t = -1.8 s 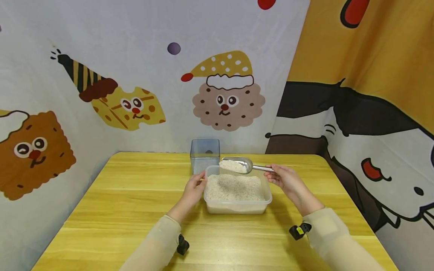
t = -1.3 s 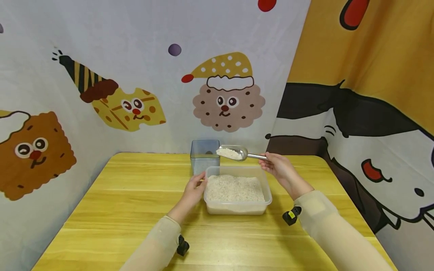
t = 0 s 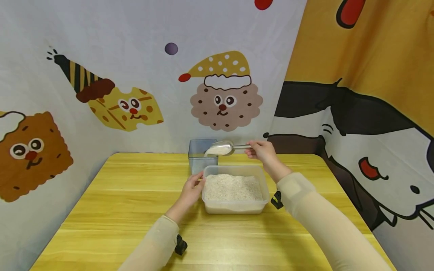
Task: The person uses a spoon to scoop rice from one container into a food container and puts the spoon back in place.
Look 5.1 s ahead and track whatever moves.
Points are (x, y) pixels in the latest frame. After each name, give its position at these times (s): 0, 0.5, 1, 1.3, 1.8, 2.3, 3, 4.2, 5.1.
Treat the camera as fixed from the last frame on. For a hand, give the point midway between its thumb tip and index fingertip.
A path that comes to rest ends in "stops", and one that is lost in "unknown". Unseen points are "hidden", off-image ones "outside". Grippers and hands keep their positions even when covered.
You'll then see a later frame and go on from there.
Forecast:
metal scoop: (227, 148) (224, 147) (221, 146) (222, 147) (230, 151) (238, 160) (249, 169) (254, 179) (256, 190)
right hand: (250, 143) (244, 140) (238, 140) (242, 140) (255, 149) (263, 160) (274, 172) (274, 177) (269, 182)

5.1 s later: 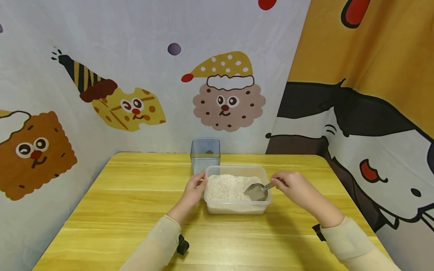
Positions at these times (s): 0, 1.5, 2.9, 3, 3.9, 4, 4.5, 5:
metal scoop: (259, 191) (239, 192) (235, 190) (236, 189) (243, 182) (244, 183) (244, 173) (241, 161)
right hand: (272, 183) (260, 185) (258, 183) (260, 183) (269, 180) (269, 180) (270, 172) (265, 162)

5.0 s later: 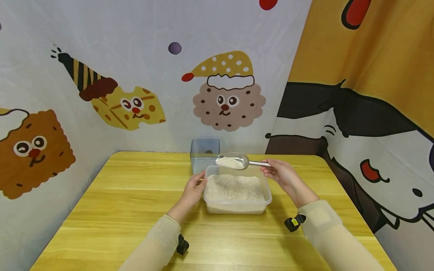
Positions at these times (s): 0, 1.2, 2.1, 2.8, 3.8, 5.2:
metal scoop: (241, 161) (230, 146) (223, 143) (227, 144) (245, 162) (244, 184)
right hand: (266, 161) (255, 141) (240, 138) (251, 141) (271, 164) (265, 183)

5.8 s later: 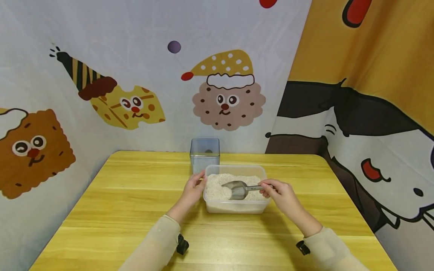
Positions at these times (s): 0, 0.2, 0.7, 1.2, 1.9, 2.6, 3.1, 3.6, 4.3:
metal scoop: (240, 190) (238, 191) (232, 191) (228, 191) (234, 188) (241, 184) (244, 181) (246, 170) (242, 150)
right hand: (262, 186) (261, 186) (253, 187) (250, 186) (260, 183) (268, 183) (270, 181) (273, 171) (267, 152)

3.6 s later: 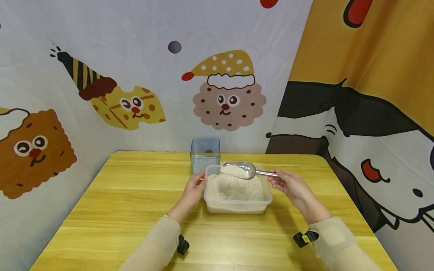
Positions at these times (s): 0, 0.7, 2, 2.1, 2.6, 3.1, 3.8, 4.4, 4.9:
metal scoop: (247, 170) (242, 151) (231, 146) (229, 144) (224, 142) (225, 143) (232, 149) (243, 162) (249, 173)
right hand: (273, 171) (268, 153) (253, 139) (251, 137) (241, 137) (243, 138) (259, 149) (269, 165) (276, 174)

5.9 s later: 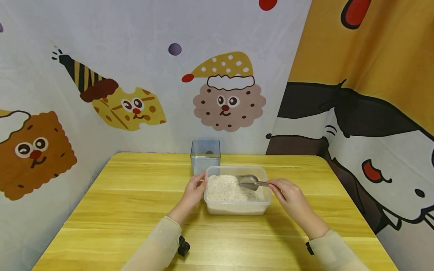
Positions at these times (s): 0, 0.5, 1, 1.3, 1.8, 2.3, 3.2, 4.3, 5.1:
metal scoop: (252, 182) (247, 189) (242, 192) (239, 191) (233, 191) (228, 191) (235, 187) (245, 177) (240, 156)
right hand: (270, 186) (266, 189) (263, 187) (259, 186) (255, 187) (250, 185) (261, 183) (271, 176) (266, 158)

